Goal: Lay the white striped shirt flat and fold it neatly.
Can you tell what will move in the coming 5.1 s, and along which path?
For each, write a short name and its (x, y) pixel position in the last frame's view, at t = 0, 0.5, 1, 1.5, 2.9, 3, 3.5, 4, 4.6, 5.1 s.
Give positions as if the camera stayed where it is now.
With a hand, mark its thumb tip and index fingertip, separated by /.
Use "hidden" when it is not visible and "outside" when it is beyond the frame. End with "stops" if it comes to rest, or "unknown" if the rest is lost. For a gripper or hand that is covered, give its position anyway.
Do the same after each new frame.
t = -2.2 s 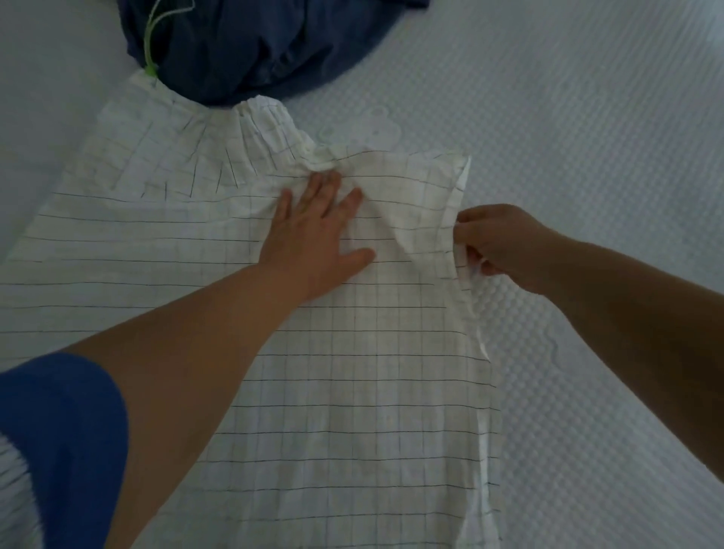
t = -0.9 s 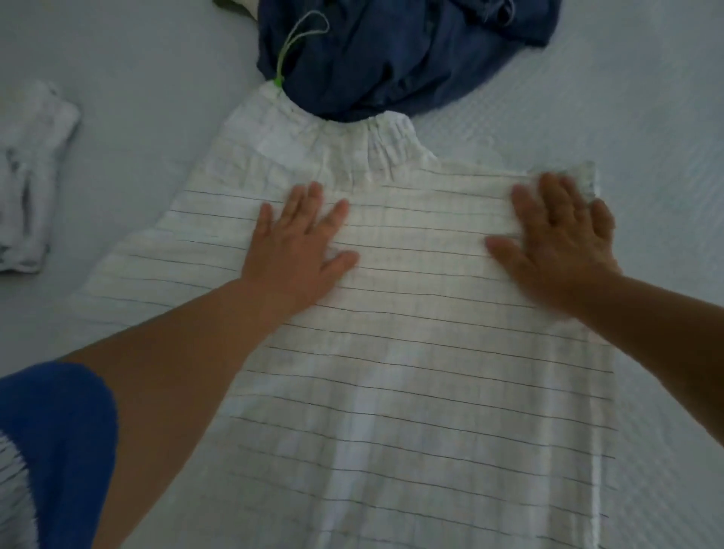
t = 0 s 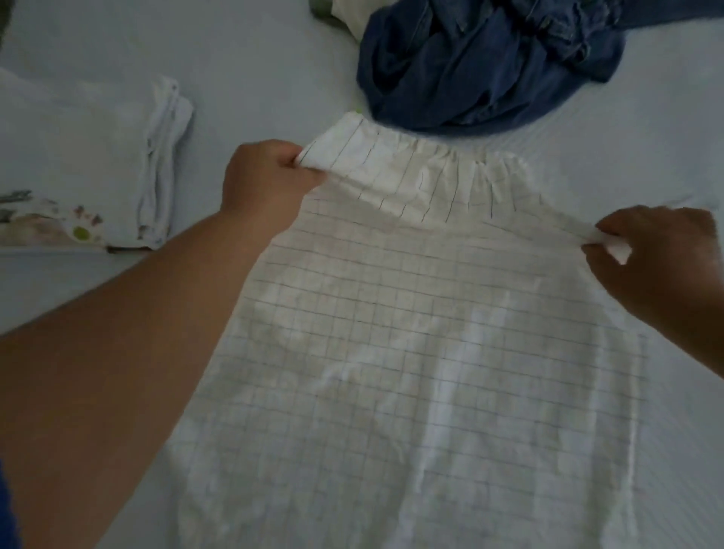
white striped shirt: (407, 379) (407, 471) (402, 478) (376, 479) (318, 426) (323, 425) (336, 423) (345, 437) (367, 448) (386, 452)
left hand: (325, 170)/(321, 167) (272, 368)/(281, 368) (263, 392)/(252, 386) (232, 264)/(241, 276) (210, 251)/(196, 253) (195, 253)/(191, 246) (240, 221)/(235, 232) (246, 294)/(238, 291) (245, 359)/(216, 359) (288, 384)/(255, 338)
right hand: (588, 246)/(597, 243) (538, 443)/(541, 400) (497, 493)/(459, 456) (294, 367)/(319, 314) (252, 237)/(261, 241) (265, 236)/(269, 224) (277, 357)/(291, 297) (285, 433)/(308, 344) (376, 461)/(368, 397) (505, 473)/(531, 409)

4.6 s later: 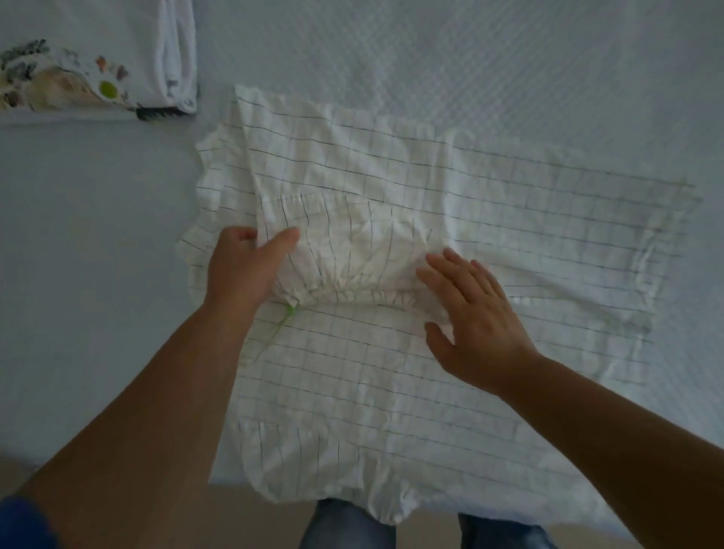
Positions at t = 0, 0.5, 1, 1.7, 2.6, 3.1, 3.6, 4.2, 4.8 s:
white striped shirt: (419, 311) (439, 312) (428, 304) (434, 305) (405, 354) (401, 368) (407, 337) (442, 237) (432, 238)
left hand: (294, 225)/(264, 229) (341, 246)/(305, 199) (500, 286)/(460, 195) (480, 203)/(437, 119) (269, 455)/(251, 427) (276, 464)/(277, 462) (250, 383)/(275, 369) (311, 154)/(309, 159) (352, 276)/(340, 210)
right hand: (427, 323)/(419, 265) (557, 334)/(593, 277) (607, 250)/(644, 204) (669, 164)/(681, 162) (438, 506)/(451, 466) (444, 486)/(440, 509) (530, 425)/(529, 439) (486, 212)/(506, 189) (488, 292)/(524, 241)

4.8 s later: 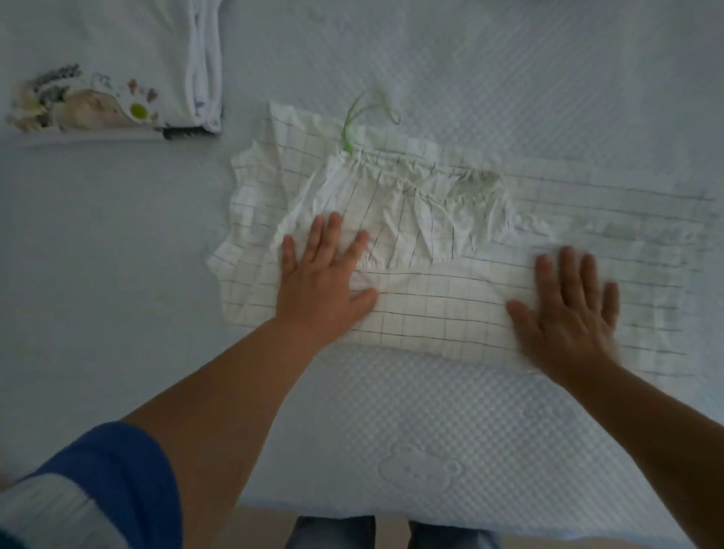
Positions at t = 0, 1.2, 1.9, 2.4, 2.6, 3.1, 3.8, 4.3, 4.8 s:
white striped shirt: (452, 249) (471, 255) (486, 263) (482, 262) (476, 259) (400, 253) (346, 227) stops
left hand: (375, 287)/(362, 224) (537, 368)/(533, 284) (586, 350)/(578, 257) (588, 323)/(570, 245) (574, 292)/(558, 240) (327, 236)/(352, 261) (282, 220)/(281, 226) (333, 248)/(312, 189) (315, 259)/(284, 208)
right hand: (510, 301)/(541, 251) (644, 253)/(659, 233) (650, 376)/(655, 382) (662, 303)/(672, 306) (670, 305)/(674, 288) (406, 236)/(406, 207) (379, 249)/(415, 196) (364, 235)/(401, 172) (373, 308)/(399, 245)

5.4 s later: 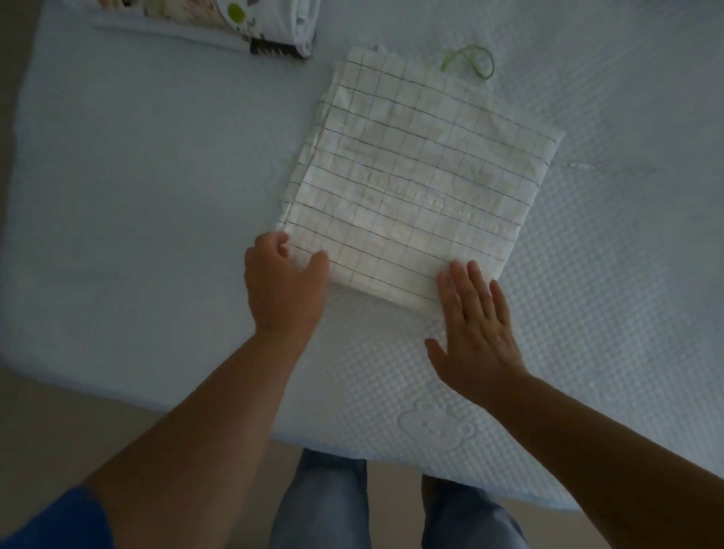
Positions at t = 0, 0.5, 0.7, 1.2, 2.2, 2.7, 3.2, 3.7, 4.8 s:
white striped shirt: (419, 181) (408, 176) (390, 164) (403, 181) (415, 220) (414, 216) (425, 217) (415, 216) (408, 224)
left hand: (319, 252)/(287, 237) (321, 229)/(312, 221) (311, 195)/(313, 188) (205, 155)/(201, 166) (268, 235)/(264, 242) (287, 225)/(290, 234) (392, 116)/(421, 130) (374, 215)/(378, 222) (316, 192)/(323, 198)
right hand: (422, 335)/(444, 265) (365, 285)/(375, 223) (383, 251)/(371, 206) (515, 142)/(469, 153) (485, 219)/(498, 212) (484, 219)/(495, 212) (487, 217)/(495, 213) (486, 218)/(492, 214) (314, 122)/(344, 137)

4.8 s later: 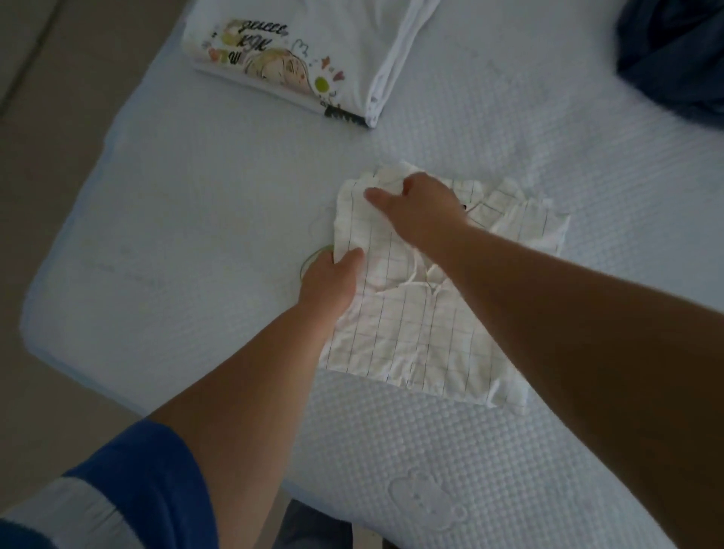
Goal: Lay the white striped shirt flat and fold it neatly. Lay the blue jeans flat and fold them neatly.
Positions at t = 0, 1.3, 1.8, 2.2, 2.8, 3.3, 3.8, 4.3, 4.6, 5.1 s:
white striped shirt: (436, 289) (428, 279) (333, 102) outside (329, 11) outside stops
blue jeans: (677, 59) (677, 59) (677, 59) (677, 59) (677, 59) (677, 59) (677, 59) outside outside outside
left hand: (357, 245)/(362, 250) (363, 246)/(363, 246) outside outside outside (207, 79)/(201, 68) (533, 189)/(535, 151) (540, 209)/(546, 165) (544, 207)/(540, 160) (520, 332)/(531, 312)
right hand: (370, 185)/(391, 201) (504, 297)/(510, 290) (420, 67)/(429, 66) outside (379, 46)/(407, 24) (392, 145)/(420, 141) (608, 228)/(636, 210) (695, 107)/(709, 72) (698, 182)/(700, 160) (539, 438)/(547, 404)

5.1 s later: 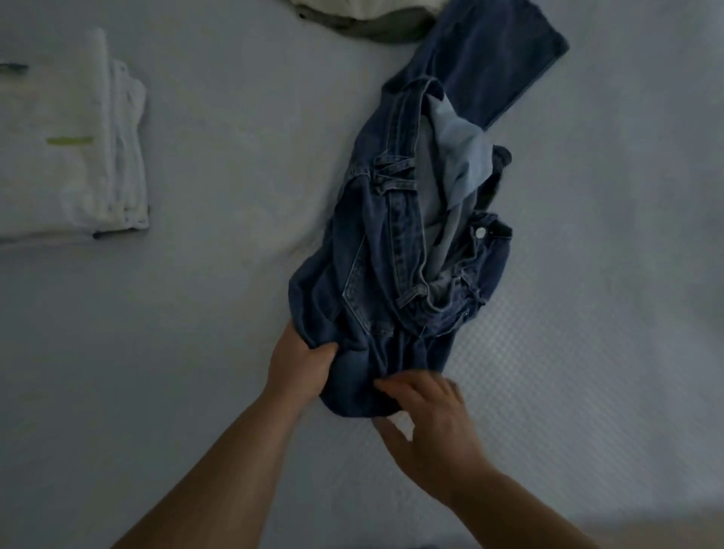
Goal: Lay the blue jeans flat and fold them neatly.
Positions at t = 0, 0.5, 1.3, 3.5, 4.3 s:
blue jeans: (407, 232) (393, 235) outside hidden outside
left hand: (340, 331)/(340, 311) (313, 379)/(282, 289) unknown
right hand: (374, 416)/(376, 382) (405, 365)/(410, 364) unknown

